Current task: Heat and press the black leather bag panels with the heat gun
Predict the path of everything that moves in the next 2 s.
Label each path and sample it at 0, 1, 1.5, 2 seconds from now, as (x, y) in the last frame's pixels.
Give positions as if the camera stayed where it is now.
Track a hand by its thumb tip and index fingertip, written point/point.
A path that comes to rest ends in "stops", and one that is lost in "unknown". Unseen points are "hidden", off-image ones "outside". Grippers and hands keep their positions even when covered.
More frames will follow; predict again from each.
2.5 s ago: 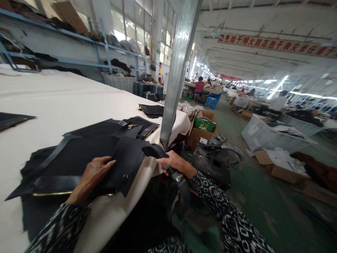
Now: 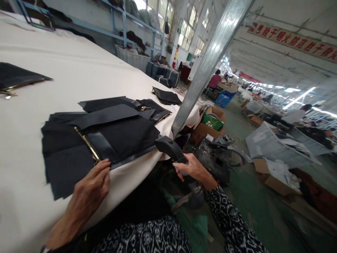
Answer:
black heat gun with hose: (174, 150) (140, 165) (123, 164) (140, 162)
right hand: (173, 165)/(176, 167) (139, 181)/(147, 183) (125, 183)/(135, 184) (141, 178)/(150, 181)

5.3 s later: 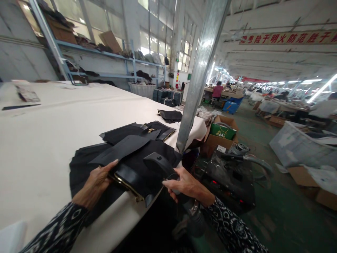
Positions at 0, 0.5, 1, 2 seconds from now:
black heat gun with hose: (162, 167) (181, 169) (181, 193) (177, 168)
black bag panel with gold zipper: (138, 163) (131, 150) (126, 163) (124, 160)
left hand: (115, 161)/(110, 165) (110, 139)/(114, 138) (127, 185)/(134, 180) (127, 187)/(136, 181)
right hand: (162, 184)/(167, 184) (182, 190)/(186, 192) (186, 218)/(193, 221) (176, 180)/(182, 185)

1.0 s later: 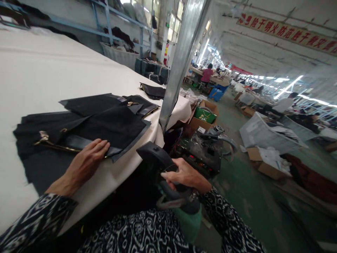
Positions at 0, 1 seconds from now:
black heat gun with hose: (158, 158) (156, 139)
right hand: (161, 176)/(167, 179) (154, 148)/(160, 153)

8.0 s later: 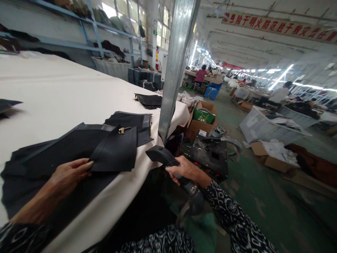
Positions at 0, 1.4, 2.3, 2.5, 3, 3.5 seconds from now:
black heat gun with hose: (165, 157) (162, 166) (159, 166) (152, 164) (136, 155) (148, 155)
right hand: (165, 172)/(172, 177) (165, 181)/(171, 184) (163, 182)/(170, 185) (154, 180)/(162, 182) (133, 168)/(142, 169) (150, 172)/(158, 174)

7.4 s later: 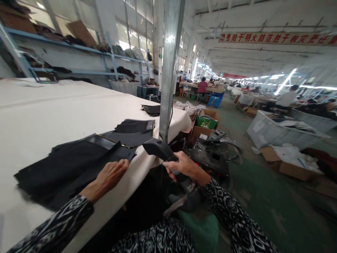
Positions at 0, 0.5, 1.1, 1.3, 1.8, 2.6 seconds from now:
black heat gun with hose: (161, 150) (151, 148) (141, 145) (137, 150) (133, 145) (129, 147)
left hand: (123, 166)/(127, 167) (108, 154)/(100, 155) (118, 166)/(123, 161) (118, 167)/(123, 163) (119, 168)/(123, 166) (121, 166)/(122, 169)
right hand: (162, 166)/(168, 168) (150, 160)/(157, 163) (142, 157)/(150, 158) (137, 163)/(145, 164) (132, 156)/(140, 158) (127, 158)/(137, 159)

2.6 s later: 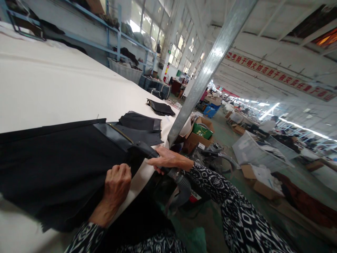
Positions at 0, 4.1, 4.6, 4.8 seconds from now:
black heat gun with hose: (146, 152) (163, 150) (146, 172) (142, 169)
black bag panel with gold zipper: (74, 160) hidden (108, 145) (108, 144)
right hand: (144, 165)/(154, 167) (164, 167)/(170, 170) (150, 194)/(156, 191) (145, 187)/(151, 186)

